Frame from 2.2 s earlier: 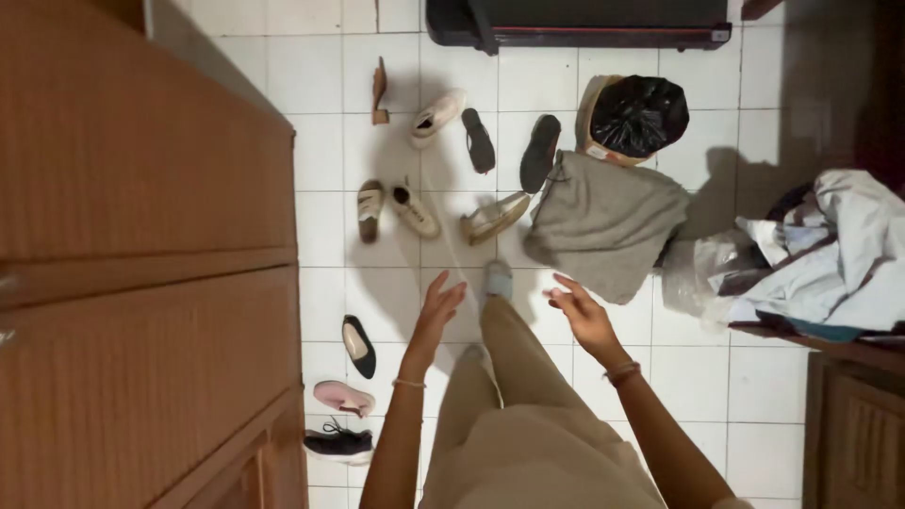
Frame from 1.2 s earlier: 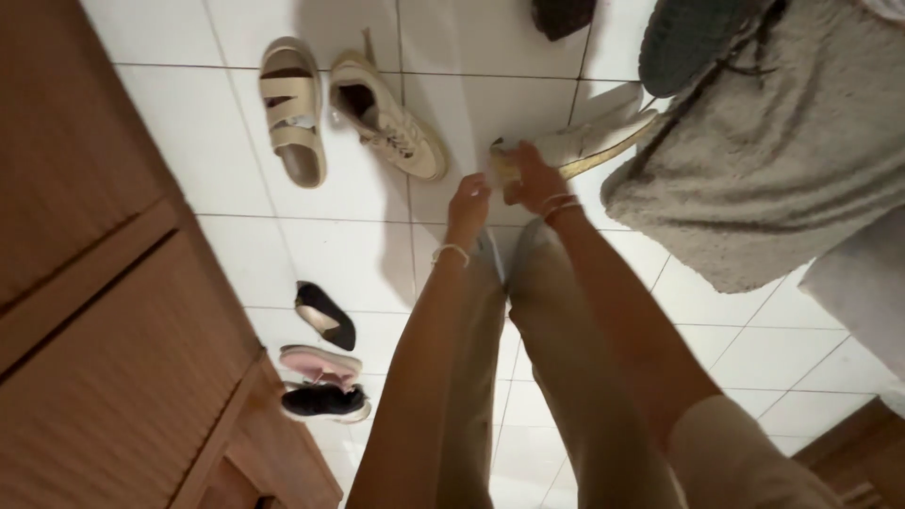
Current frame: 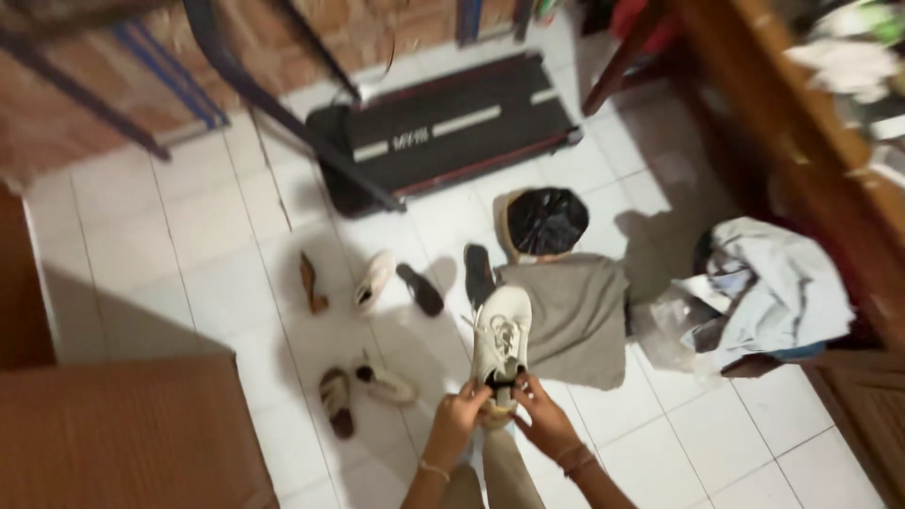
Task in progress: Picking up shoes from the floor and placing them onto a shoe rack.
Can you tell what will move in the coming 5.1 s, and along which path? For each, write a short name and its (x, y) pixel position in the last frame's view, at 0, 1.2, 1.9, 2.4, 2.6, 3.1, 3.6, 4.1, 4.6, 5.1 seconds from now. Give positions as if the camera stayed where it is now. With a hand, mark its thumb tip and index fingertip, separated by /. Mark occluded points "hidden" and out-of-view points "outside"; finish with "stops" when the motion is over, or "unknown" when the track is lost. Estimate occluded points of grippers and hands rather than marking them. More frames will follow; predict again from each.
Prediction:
cream lace-up sneaker: (501, 346) outside outside outside outside outside outside outside stops
left hand: (486, 414)/(489, 389) outside outside outside outside outside outside outside outside outside
right hand: (514, 417)/(511, 395) outside outside outside outside outside outside outside outside outside

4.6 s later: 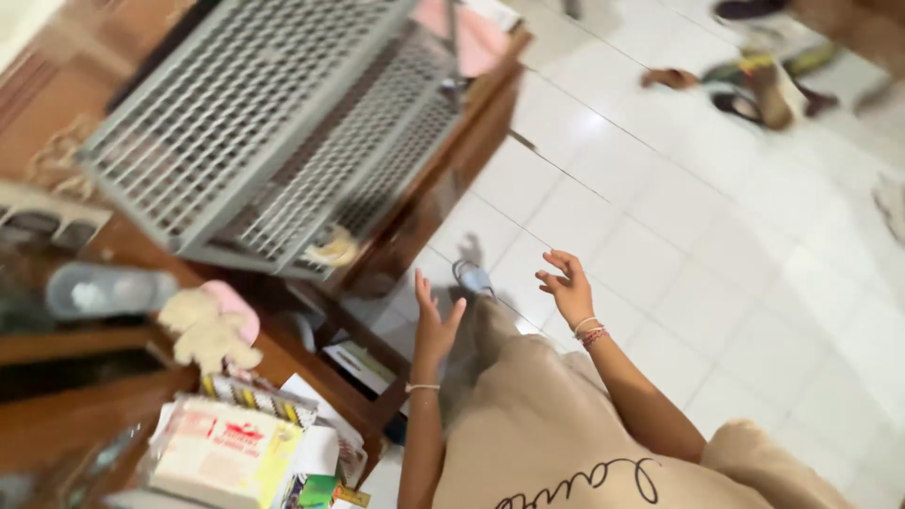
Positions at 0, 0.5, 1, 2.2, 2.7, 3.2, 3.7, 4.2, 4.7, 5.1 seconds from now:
cream lace-up sneaker: (768, 93) (768, 93) (768, 93) (768, 93) (768, 93) (768, 93) (761, 21) (763, 28) (784, 77) (834, 22)
left hand: (465, 302)/(418, 270) (678, 304)/(646, 241) (868, 239)/(851, 174) outside (883, 12)/(862, 8) (809, 39)/(803, 35) (810, 10)/(785, 6) (817, 31)/(800, 19) (847, 31)/(814, 31) outside
right hand: (544, 275)/(552, 253) (785, 347)/(799, 336) outside outside outside (839, 49)/(829, 55) (816, 15)/(834, 5) (815, 18)/(815, 17) (853, 31)/(850, 33) outside

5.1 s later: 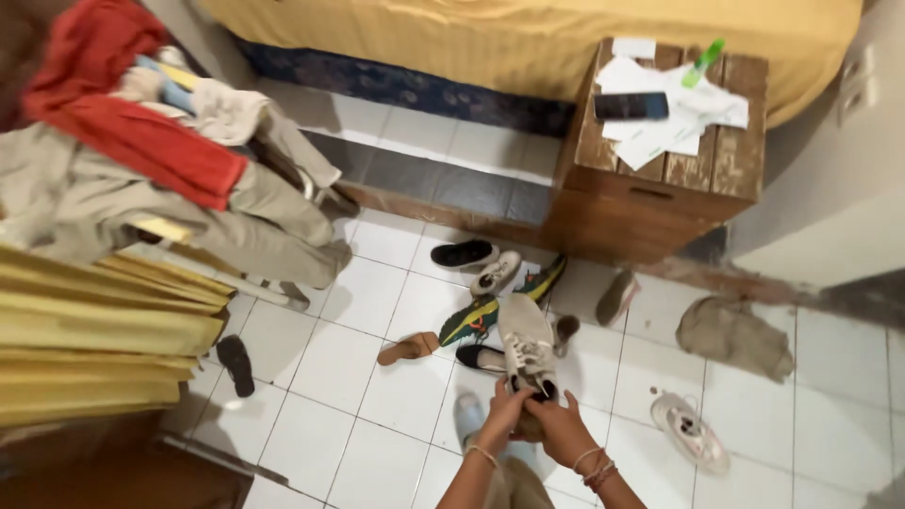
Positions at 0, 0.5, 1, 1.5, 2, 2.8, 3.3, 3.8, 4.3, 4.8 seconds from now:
cream lace-up sneaker: (527, 348) (446, 464) outside outside outside outside outside outside outside outside
left hand: (531, 384)/(512, 370) (449, 467)/(439, 441) outside outside outside outside outside outside outside outside
right hand: (545, 430)/(521, 397) outside outside outside outside outside outside outside outside outside

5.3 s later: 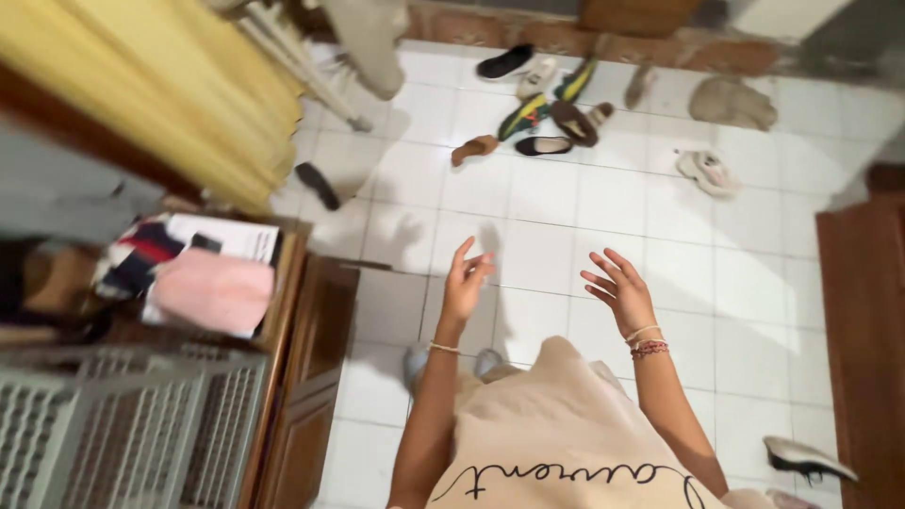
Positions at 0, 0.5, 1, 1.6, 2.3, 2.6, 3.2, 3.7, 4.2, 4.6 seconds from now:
green and yellow running shoe: (523, 117) (523, 117) (523, 117) (523, 117) (523, 117) (481, 67) (523, 47) outside (481, 32) (460, 205)
left hand: (487, 261)/(474, 238) (502, 161)/(498, 150) (504, 62)/(505, 63) (507, 50)/(507, 54) (473, 95)/(474, 97) (473, 94)/(471, 95) (500, 49)/(507, 21) (518, 27)/(509, 1) (539, 69)/(522, 47) (534, 186)/(515, 185)
right hand: (608, 264)/(604, 251) (594, 150)/(586, 140) (556, 93)/(547, 99) (575, 41)/(567, 50) (499, 69)/(513, 72) (491, 41)/(515, 55) (508, 67)/(508, 38) (527, 35)/(512, 11) (551, 52)/(524, 33) (538, 176)/(511, 176)

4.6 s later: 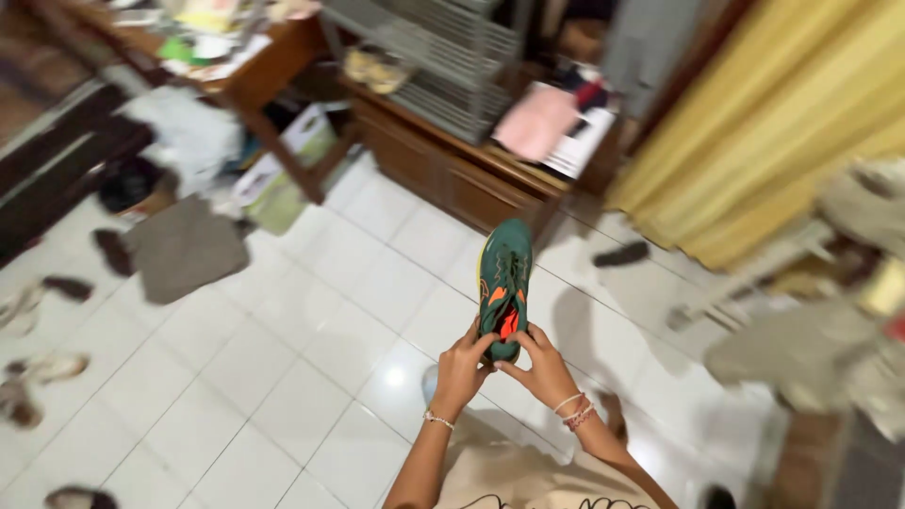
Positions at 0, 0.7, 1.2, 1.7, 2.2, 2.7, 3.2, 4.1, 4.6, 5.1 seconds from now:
green and yellow running shoe: (505, 287) (369, 208) (403, 123) (410, 106) (424, 115) hidden hidden (407, 70) stops
left hand: (495, 365)/(497, 336) (366, 259)/(359, 227) (398, 149)/(398, 129) (398, 127)/(406, 114) (410, 117)/(425, 106) (423, 123)/(432, 122) (422, 125)/(430, 125) (438, 180)/(471, 172) (481, 278)/(524, 273) (589, 373)/(624, 374)
right hand: (497, 365)/(510, 340) (367, 251)/(372, 226) (401, 153)/(411, 140) (398, 117)/(410, 109) (414, 114)/(428, 111) (433, 119)/(443, 123) (429, 120)/(438, 122) (435, 260)/(452, 279) (413, 376)/(423, 413) (515, 440)/(525, 466)

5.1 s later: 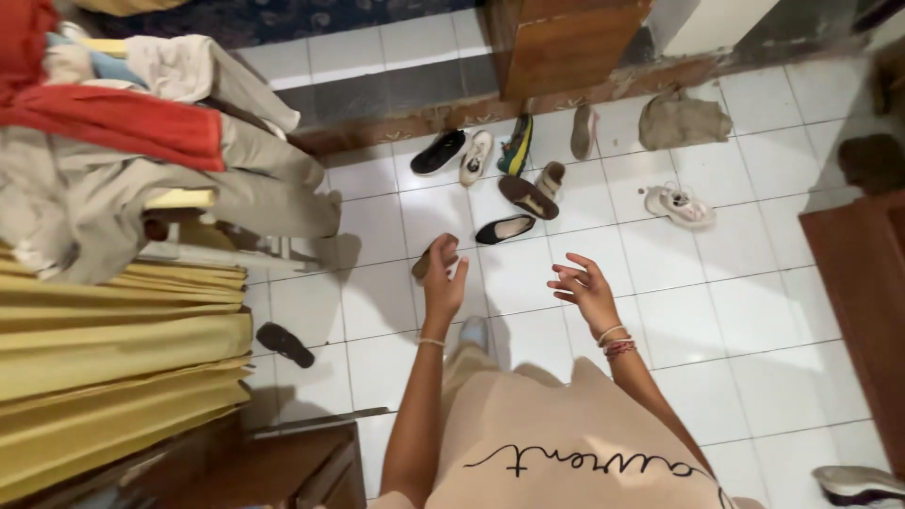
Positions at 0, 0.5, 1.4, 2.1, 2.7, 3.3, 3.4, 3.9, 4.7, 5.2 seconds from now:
green and yellow running shoe: (516, 146) (516, 146) (514, 81) (521, 81) (483, 125) (452, 160) (453, 181) (453, 337) outside outside
left hand: (465, 257)/(443, 232) (477, 164)/(456, 148) (494, 121)/(482, 117) (485, 122)/(479, 116) (497, 124)/(492, 122) (527, 170)/(506, 158) (517, 187)/(500, 176) (517, 307)/(494, 318) outside outside
right hand: (562, 274)/(567, 255) (572, 165)/(569, 163) (508, 112)/(507, 108) (520, 110)/(513, 96) (516, 160)/(502, 147) (526, 167)/(506, 164) (523, 178)/(501, 179) (509, 297)/(485, 318) outside outside

